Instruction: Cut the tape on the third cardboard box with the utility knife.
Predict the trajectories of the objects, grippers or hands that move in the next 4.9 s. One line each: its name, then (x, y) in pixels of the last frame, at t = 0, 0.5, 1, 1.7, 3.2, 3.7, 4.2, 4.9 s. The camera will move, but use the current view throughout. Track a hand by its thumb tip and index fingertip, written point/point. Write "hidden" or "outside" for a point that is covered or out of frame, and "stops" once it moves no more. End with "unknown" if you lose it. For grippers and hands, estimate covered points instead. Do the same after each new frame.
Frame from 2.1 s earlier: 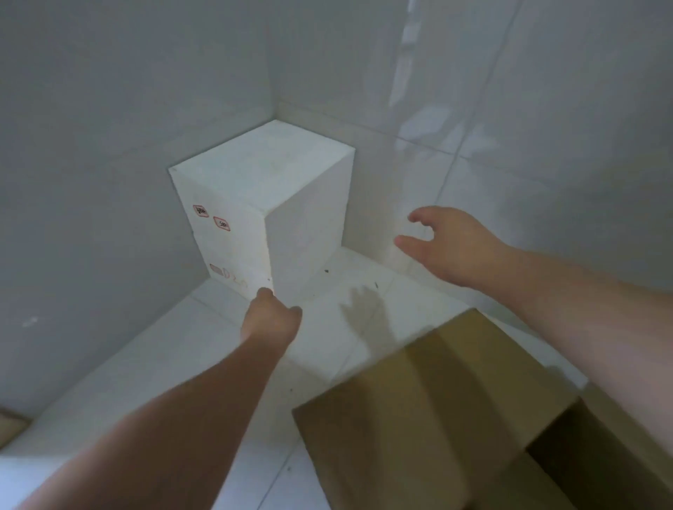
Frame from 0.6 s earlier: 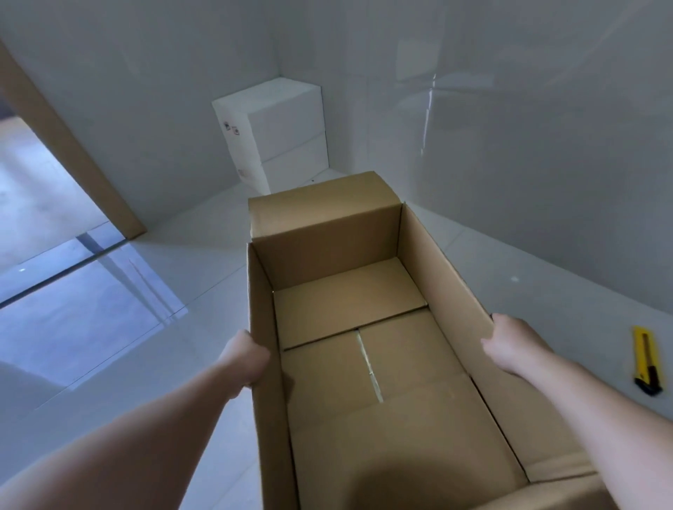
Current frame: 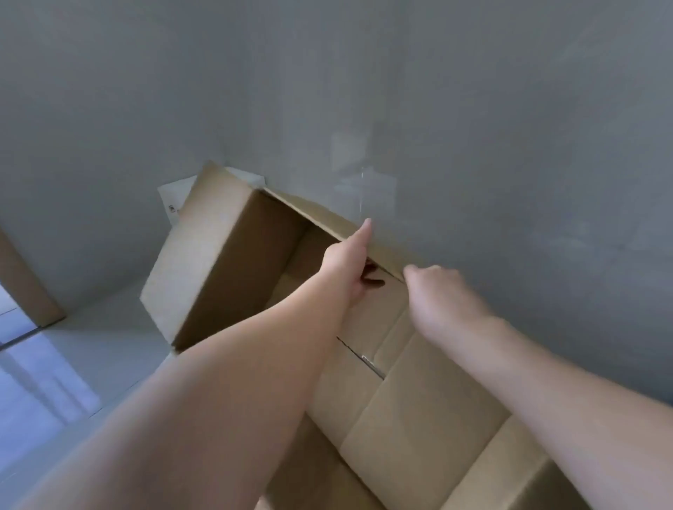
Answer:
brown cardboard box: (363, 358) (375, 256) (324, 375) (303, 381) (297, 368) stops
yellow utility knife: (545, 406) (545, 406) (545, 406) (545, 406) (550, 397) (491, 332) (387, 342) (412, 360)
left hand: (377, 226)/(379, 243) (298, 225)/(317, 242) (155, 386)/(202, 405) (349, 379)/(351, 357) (457, 381)/(464, 352) (450, 320)/(465, 325) (383, 323)/(408, 334) (406, 349)/(421, 371)
right hand: (435, 286)/(417, 282) (387, 186)/(431, 157) (268, 401)/(291, 375) (371, 404)/(383, 367) (554, 418)/(559, 411) (485, 362)/(473, 347) (385, 342)/(368, 360) (409, 345)/(392, 366)

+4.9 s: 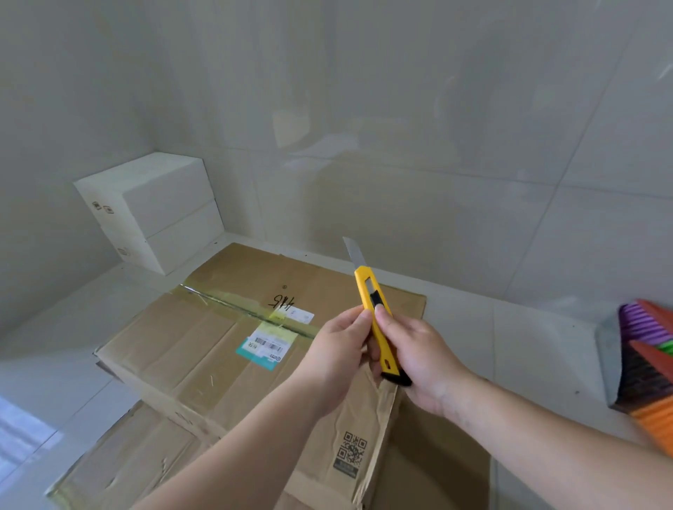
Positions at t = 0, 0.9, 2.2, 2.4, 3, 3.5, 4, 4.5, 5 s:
yellow utility knife: (379, 321) (468, 360) (466, 394) (468, 405) (472, 417) (462, 423) (465, 474) (475, 426) (314, 397)
left hand: (372, 311)/(389, 330) (386, 423)/(377, 435) (387, 415)/(376, 428) (388, 413)/(377, 426) (390, 412)/(379, 425) (389, 411)/(378, 424) (392, 415)/(378, 426) (321, 376)/(311, 385) (183, 361)/(176, 344)
right hand: (374, 307)/(360, 330) (451, 350)/(442, 355) (443, 376)/(434, 389) (444, 389)/(439, 406) (447, 401)/(444, 417) (433, 406)/(432, 422) (430, 452)/(434, 473) (452, 387)/(448, 423) (333, 375)/(329, 393)

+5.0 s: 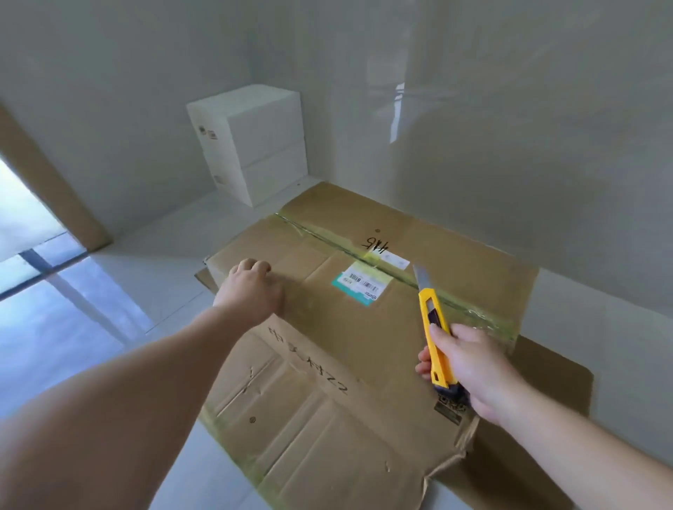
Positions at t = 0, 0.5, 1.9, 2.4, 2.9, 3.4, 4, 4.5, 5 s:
brown cardboard box: (357, 305) (355, 307) (316, 331) (285, 303) (341, 311) (410, 336) stops
yellow utility knife: (437, 339) (420, 348) (344, 367) (339, 316) (457, 322) (538, 437) (499, 444) (484, 457) (459, 482)
left hand: (277, 283)/(270, 266) (252, 262)/(220, 259) (197, 264)/(181, 270) (166, 276)/(141, 277) (260, 407)/(235, 391) (379, 408)/(355, 398) (377, 413)/(364, 410) (395, 401)/(374, 402) (401, 401)/(379, 404)
right hand: (431, 327)/(423, 344) (387, 392)/(427, 363) (331, 380)/(349, 395) (329, 332)/(347, 348) (443, 333)/(460, 357) (536, 417)/(523, 435) (501, 425)/(484, 438) (484, 436)/(466, 449) (456, 460)/(444, 479)

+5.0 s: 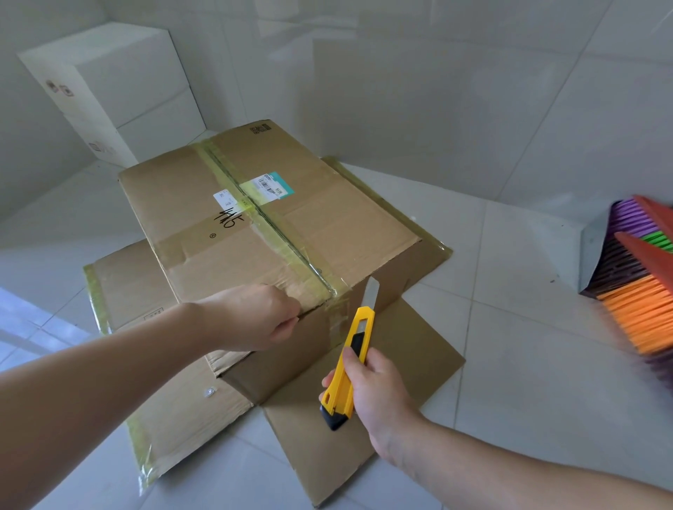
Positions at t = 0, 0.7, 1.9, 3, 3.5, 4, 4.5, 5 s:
yellow utility knife: (349, 363) (340, 380) (383, 350) (387, 331) (388, 324) (403, 300) (424, 325) (305, 231)
left hand: (296, 314)/(276, 320) (301, 315)/(281, 322) (266, 317)/(240, 324) (291, 323)/(269, 331) (292, 322)/(271, 329) (292, 321)/(269, 328) (256, 269)/(229, 287) (188, 232)/(176, 221)
right hand: (345, 347)/(337, 364) (337, 367)/(329, 384) (382, 365)/(382, 329) (374, 335)/(379, 309) (375, 326)/(380, 300) (392, 302)/(401, 281) (419, 337)/(430, 329) (299, 244)/(303, 248)

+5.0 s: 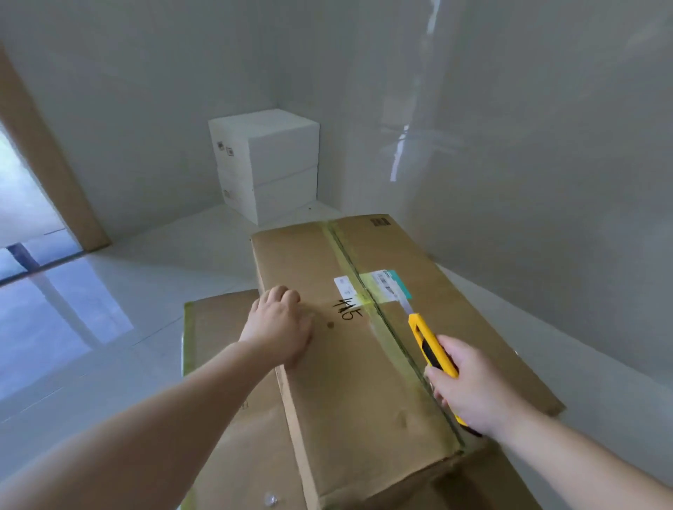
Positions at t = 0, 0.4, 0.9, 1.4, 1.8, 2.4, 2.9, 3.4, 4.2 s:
yellow utility knife: (435, 355) (372, 258) (344, 233) (340, 234) (340, 239) (360, 240) (371, 229) (359, 225) (343, 231)
left hand: (310, 311)/(298, 295) (317, 302)/(294, 277) (323, 324)/(302, 316) (323, 322)/(300, 312) (321, 322)/(297, 312) (322, 328)/(300, 320) (288, 228)/(285, 219) (309, 217)/(313, 220) (307, 219)/(313, 220)
right hand: (425, 367)/(430, 374) (372, 268)/(369, 275) (344, 237)/(343, 220) (342, 237)/(341, 226) (349, 246)/(345, 235) (361, 245)/(360, 232) (370, 235)/(374, 244) (359, 229)/(362, 236) (345, 234)/(348, 239)

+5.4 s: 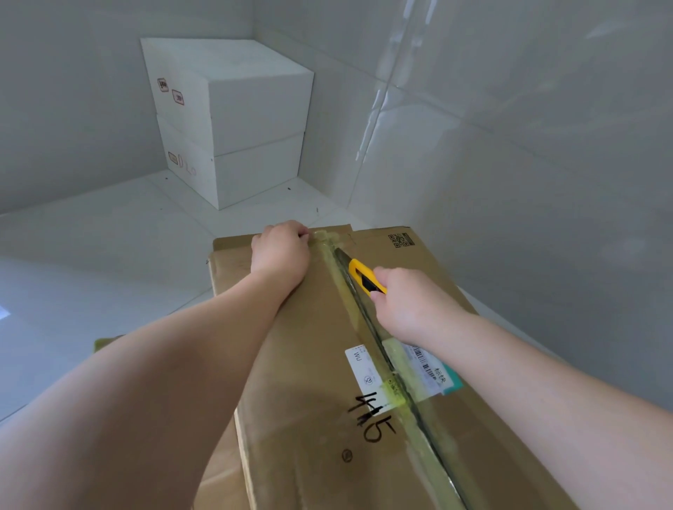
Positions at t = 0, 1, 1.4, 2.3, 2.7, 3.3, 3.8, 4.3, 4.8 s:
yellow utility knife: (370, 282) (411, 344) (429, 375) (503, 496) outside outside outside outside outside
left hand: (299, 232)/(307, 233) (337, 298)/(358, 279) (339, 306)/(359, 284) (350, 310)/(358, 289) (366, 320)/(374, 298) (450, 456)/(445, 413) (455, 473)/(452, 426) (479, 477)/(487, 446) (463, 452)/(488, 436)
right hand: (376, 291)/(372, 282) (420, 354)/(418, 354) (440, 387)/(437, 390) outside/(506, 491) outside outside outside outside outside

